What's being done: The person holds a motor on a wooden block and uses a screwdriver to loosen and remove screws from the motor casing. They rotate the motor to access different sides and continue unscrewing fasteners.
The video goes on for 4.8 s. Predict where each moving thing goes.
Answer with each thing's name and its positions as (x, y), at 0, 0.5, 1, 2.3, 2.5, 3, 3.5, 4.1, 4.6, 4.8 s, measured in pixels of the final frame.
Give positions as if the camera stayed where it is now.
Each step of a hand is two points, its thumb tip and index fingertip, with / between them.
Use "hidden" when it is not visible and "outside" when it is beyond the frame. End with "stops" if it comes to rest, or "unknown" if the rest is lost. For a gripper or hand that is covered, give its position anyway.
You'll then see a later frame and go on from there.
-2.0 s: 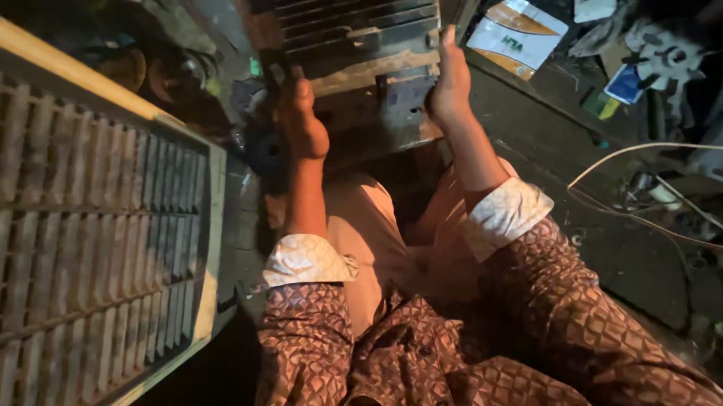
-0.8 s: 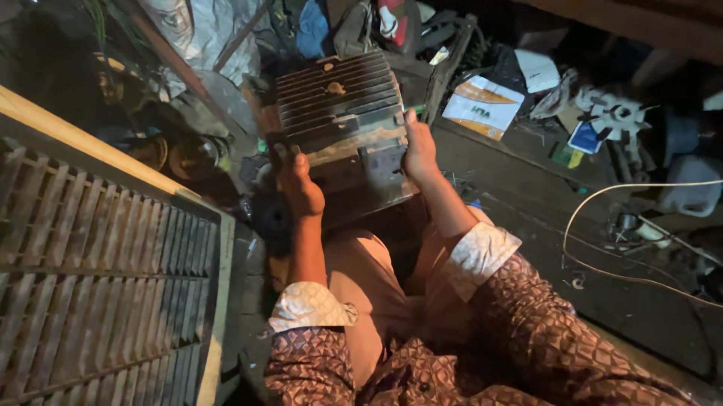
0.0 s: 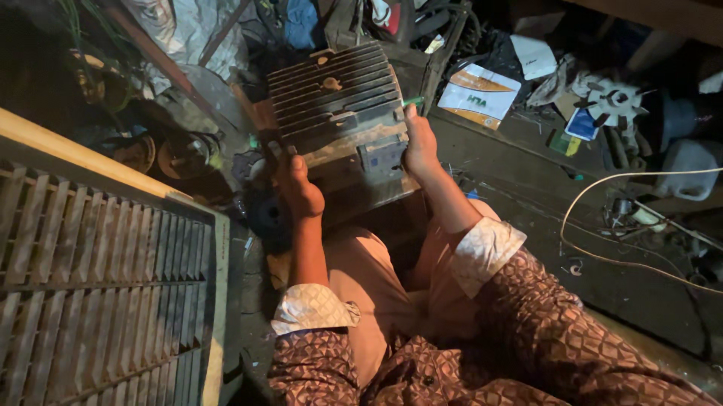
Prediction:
left hand: (294, 156)/(305, 153) (293, 158)/(305, 155) (278, 105)/(283, 98) (286, 138)/(291, 132) (301, 141)/(304, 135) (307, 140)/(317, 131) (312, 153)/(314, 154) (301, 159)/(298, 130) (300, 156)/(301, 138) (299, 159)/(298, 139)
right hand: (413, 101)/(397, 109) (413, 98)/(395, 107) (380, 63)/(358, 75) (377, 112)/(369, 119) (372, 134)/(362, 124) (374, 138)/(367, 128) (371, 135)/(361, 126) (373, 131)/(366, 126) (385, 114)/(393, 91) (390, 116)/(385, 96)

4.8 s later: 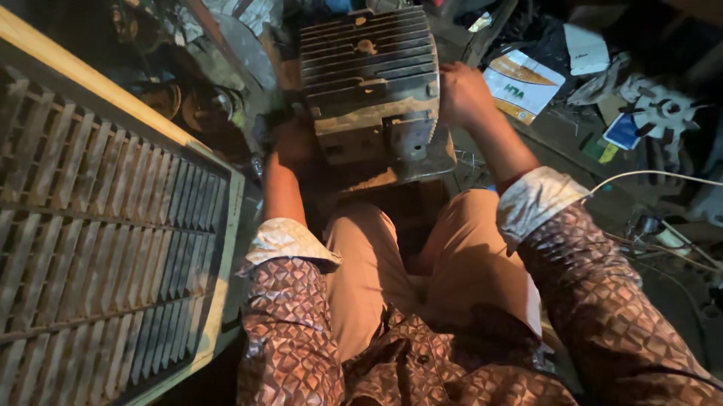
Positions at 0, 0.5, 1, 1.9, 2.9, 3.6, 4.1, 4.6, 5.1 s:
finned metal motor casing: (371, 82) (370, 82) (368, 84) (380, 81) (379, 82) (380, 84) (367, 93) (360, 97) (364, 93)
long green-handled screwdriver: (448, 81) (458, 81) (458, 83) (454, 95) hidden hidden hidden hidden hidden
left hand: (319, 127)/(321, 107) (324, 122)/(326, 105) (314, 93)/(310, 80) (311, 82)/(305, 73) (315, 85)/(311, 63) (319, 91)/(319, 77) (310, 88)/(310, 83) (310, 91)/(309, 92) (291, 78)/(302, 80)
right hand: (420, 94)/(418, 71) (458, 77)/(464, 66) (453, 81)/(464, 75) (437, 97)/(445, 83) (422, 82)/(430, 74) (432, 89)/(446, 81) (433, 98)/(439, 88) (434, 110)/(441, 103) (423, 103)/(422, 91)

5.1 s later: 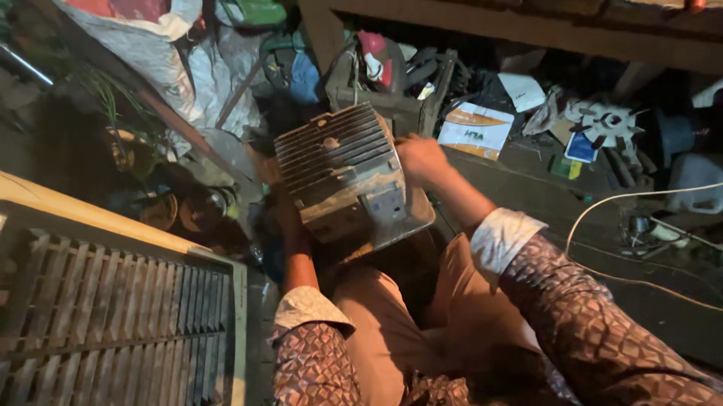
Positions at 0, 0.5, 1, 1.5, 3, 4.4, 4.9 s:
finned metal motor casing: (340, 169) (348, 166) (353, 165) (354, 164) (355, 163) (359, 162) (346, 161)
left hand: (273, 172)/(283, 170) (285, 180)/(294, 173) (296, 181)/(302, 174) (301, 182)/(298, 172) (303, 185)/(298, 174) (307, 185)/(307, 177) (285, 165)/(283, 167)
right hand: (394, 167)/(391, 157) (397, 164)/(401, 154) (387, 157)/(384, 145) (394, 162)/(396, 150) (411, 160)/(417, 149) (416, 154)/(415, 147) (406, 154)/(399, 141)

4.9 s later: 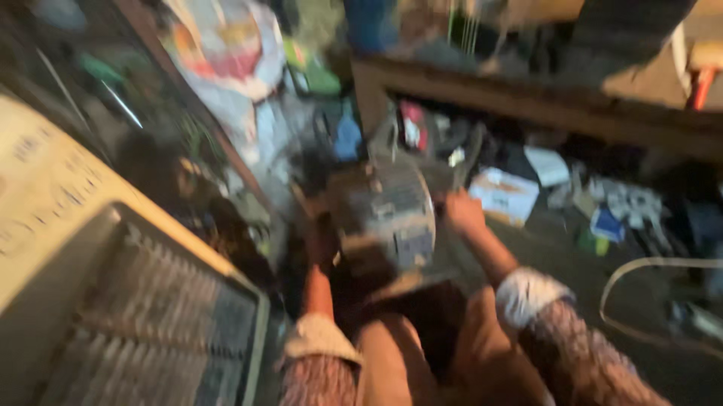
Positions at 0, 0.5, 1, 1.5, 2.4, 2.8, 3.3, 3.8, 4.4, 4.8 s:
finned metal motor casing: (381, 212) (384, 214) (380, 218) (386, 219) (393, 210) (386, 203) (388, 192) (401, 199) stops
long green-handled screwdriver: hidden (435, 206) (431, 219) (426, 233) (417, 241) (403, 234) (403, 234) (371, 237) (349, 239) (339, 240)
left hand: (326, 209)/(324, 211) (379, 179)/(354, 174) (387, 185)/(362, 166) (375, 159)/(343, 167) (411, 170)/(379, 159) (414, 177)/(384, 160) (399, 183)/(376, 164) (356, 165)/(345, 168) (364, 245)/(364, 241) (314, 262)/(312, 245)
right hand: (436, 212)/(430, 199) (426, 217)/(425, 203) (429, 222)/(429, 216) (441, 257)/(436, 242) (426, 248)/(437, 238) (411, 133)/(412, 141) (417, 141)/(408, 150) (441, 221)/(450, 199) (446, 215)/(451, 200) (447, 215)/(452, 198)

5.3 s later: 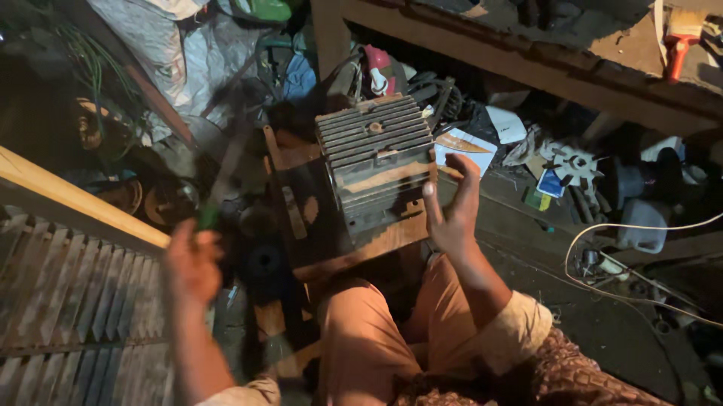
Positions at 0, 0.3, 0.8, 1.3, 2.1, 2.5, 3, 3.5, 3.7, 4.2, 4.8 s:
finned metal motor casing: (376, 161) (376, 161) (385, 155) (367, 160) (357, 170) (363, 168) (371, 173) (371, 177) (367, 166) (376, 168) (377, 168)
long green-handled screwdriver: (223, 180) (464, 139) (459, 124) (434, 145) (429, 177) (452, 179) (453, 186) (438, 200) (444, 183) (452, 197) (436, 185)
left hand: (211, 229)/(213, 219) (394, 215)/(396, 198) (380, 133)/(360, 126) (357, 135)/(350, 116) (318, 143)/(304, 147) (364, 106)/(334, 83) (365, 126)/(345, 118) (363, 129)/(341, 123) (376, 121)/(353, 111) (387, 118)/(366, 115) (386, 119)/(364, 113)
right hand: (430, 182)/(455, 156) (417, 171)/(407, 159) (443, 154)/(432, 163) (420, 179)/(417, 179) (420, 196)/(409, 199) (468, 200)/(458, 189) (449, 190)/(462, 200) (437, 213)/(448, 214) (447, 190)/(454, 196) (452, 198)/(467, 208) (440, 188)/(454, 191)

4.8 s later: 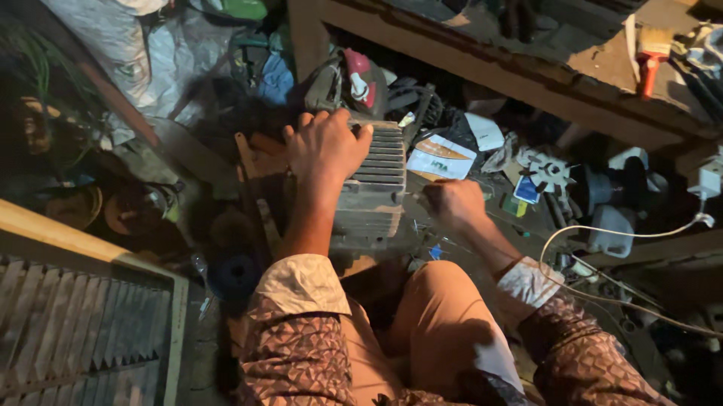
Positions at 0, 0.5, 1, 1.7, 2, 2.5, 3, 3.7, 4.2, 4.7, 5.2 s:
long green-handled screwdriver: (418, 195) (422, 195) (416, 187) (425, 191) (422, 197) (422, 199) (406, 197) (419, 201) (428, 217) (426, 203) (416, 207)
right hand: (422, 197)/(436, 200) (422, 199)/(435, 202) (425, 190)/(441, 192) (431, 195)/(449, 194) (427, 198)/(449, 205) (426, 204)/(436, 198) (414, 207)/(419, 201) (420, 204)/(438, 205) (433, 217)/(454, 222) (431, 205)/(450, 212) (420, 211)/(434, 208)

